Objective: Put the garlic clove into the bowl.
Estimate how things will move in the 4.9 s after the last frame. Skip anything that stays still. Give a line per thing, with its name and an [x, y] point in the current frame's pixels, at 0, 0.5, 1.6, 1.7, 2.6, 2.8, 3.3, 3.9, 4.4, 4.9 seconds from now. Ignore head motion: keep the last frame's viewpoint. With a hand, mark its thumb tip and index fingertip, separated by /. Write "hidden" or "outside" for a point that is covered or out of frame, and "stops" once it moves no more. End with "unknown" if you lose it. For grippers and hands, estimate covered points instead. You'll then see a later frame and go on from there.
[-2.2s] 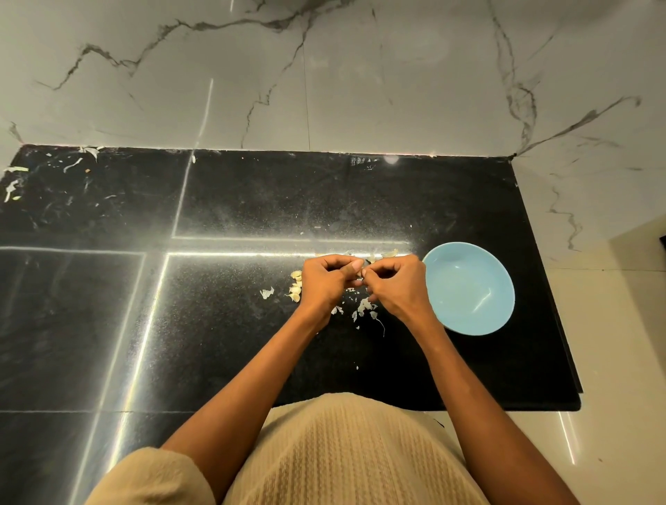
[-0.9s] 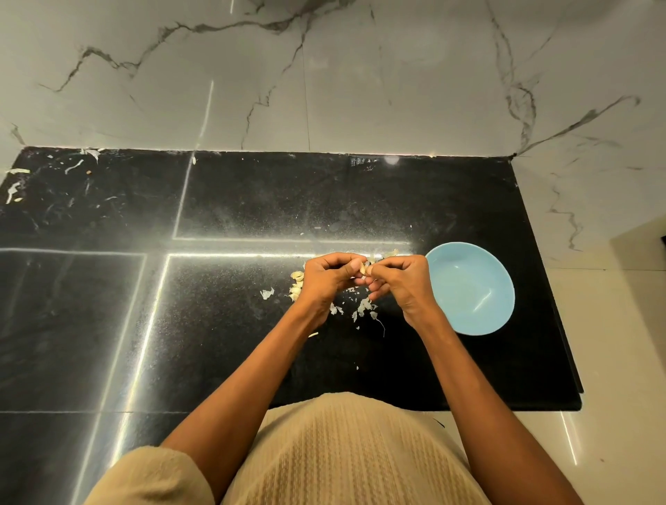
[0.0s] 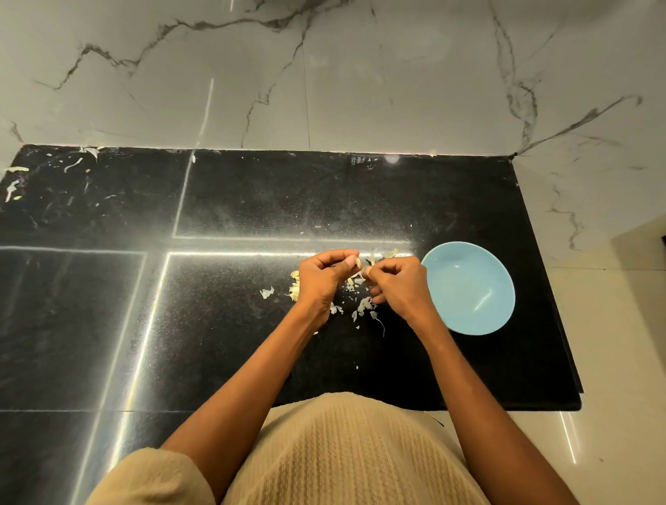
left hand: [355, 262]/[357, 256] [355, 268]/[361, 258] [360, 272]/[364, 266] [360, 272]/[363, 265] [365, 271]/[369, 260] [363, 267]/[365, 257] [356, 259]/[356, 253] stops
right hand: [368, 268]/[364, 276] [372, 270]/[365, 267] [367, 262]/[367, 263] [368, 259]/[368, 260] [380, 255]/[376, 256] [376, 252]/[374, 254] [364, 253]/[367, 257] [366, 257]/[364, 251] [370, 258]/[366, 259] [373, 259]/[367, 256]

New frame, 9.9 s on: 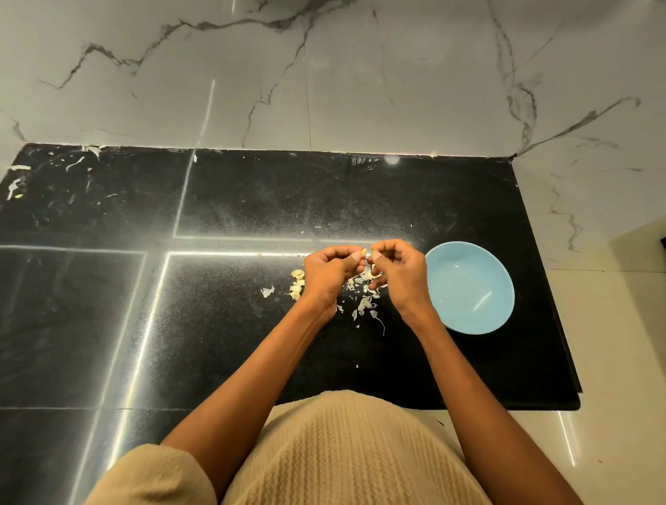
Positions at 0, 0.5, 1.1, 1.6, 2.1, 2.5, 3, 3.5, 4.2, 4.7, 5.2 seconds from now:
right hand: [374, 255]/[373, 255] [372, 254]/[366, 255] [378, 255]/[370, 254] [377, 253]/[371, 254] [369, 251]/[368, 248] [366, 254]/[363, 252] [368, 251]/[365, 250] [371, 248]/[368, 251] [378, 253]/[370, 262] [374, 265]/[369, 273] [373, 276]/[377, 281]

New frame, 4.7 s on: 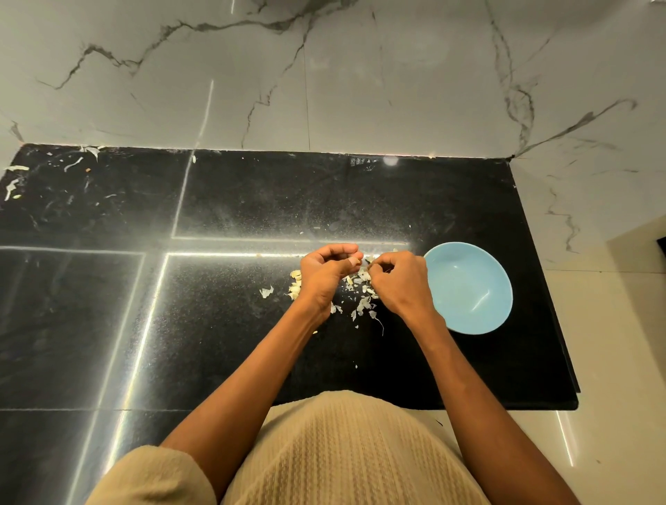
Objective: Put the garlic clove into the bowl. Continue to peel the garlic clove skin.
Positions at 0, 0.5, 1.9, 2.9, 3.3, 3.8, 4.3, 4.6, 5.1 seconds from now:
small garlic clove: [357, 258] [355, 262] [365, 261] [436, 281] stops
small garlic clove: hidden hidden hidden hidden hidden [310, 293] [314, 289] [325, 278] [345, 266]
left hand: [359, 264]/[357, 252] [357, 267]/[355, 257] [364, 265]/[359, 257] [413, 304]/[421, 275] [361, 293]/[372, 275] [299, 308]/[305, 283] [305, 303]/[312, 281] [322, 280]/[324, 274] [343, 272]/[342, 266]
right hand: [373, 265]/[368, 274] [372, 277]/[376, 282] [370, 261]/[367, 261] [441, 285]/[439, 277] [370, 289]/[357, 277] [325, 295]/[316, 289] [327, 299]/[324, 295] [327, 281]/[329, 278] [347, 264]/[344, 265]

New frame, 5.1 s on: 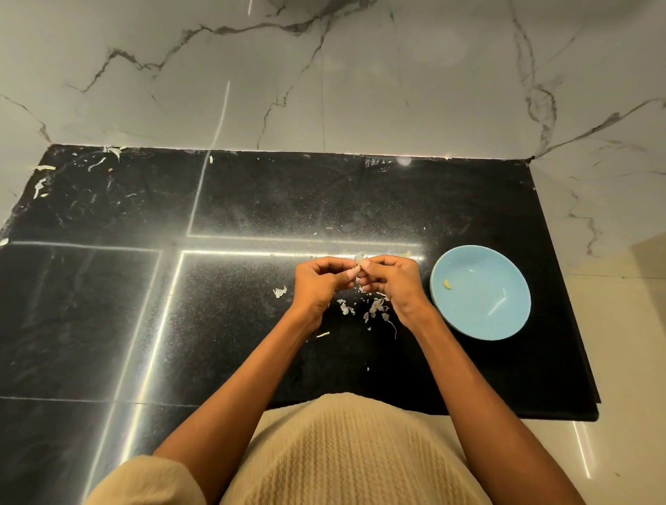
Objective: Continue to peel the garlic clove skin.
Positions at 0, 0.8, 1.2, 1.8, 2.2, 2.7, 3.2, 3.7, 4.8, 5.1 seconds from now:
small garlic clove: [359, 268] [364, 261] [364, 255] [359, 255] [365, 260] [365, 263] stops
left hand: [357, 274]/[356, 267] [362, 271]/[364, 265] [366, 267]/[366, 260] [357, 257]/[362, 258] [363, 255]/[361, 260] [365, 256]/[361, 261] [365, 258]/[365, 261] stops
right hand: [361, 266]/[358, 267] [369, 256]/[365, 267] [378, 258]/[372, 266] [372, 264]/[369, 256] [378, 265]/[368, 255] [368, 263]/[365, 264] [369, 267]/[366, 272] [371, 261]/[371, 265] [370, 260]/[367, 260] [369, 262]/[370, 267]

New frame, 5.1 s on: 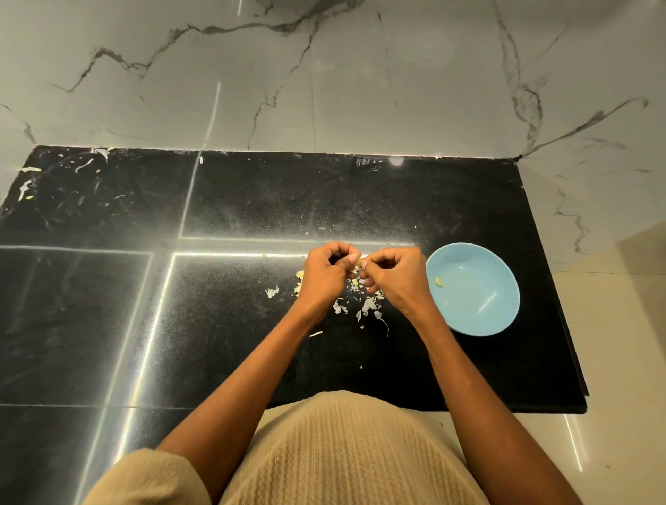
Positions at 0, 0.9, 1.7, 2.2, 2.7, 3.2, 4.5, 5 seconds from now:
right hand: [361, 260]/[361, 265] [377, 260]/[372, 265] [362, 262]/[361, 257] [360, 265]/[363, 261] [364, 265]/[366, 261] [366, 262]/[366, 252] [364, 266]/[362, 268] [368, 262]/[365, 266]

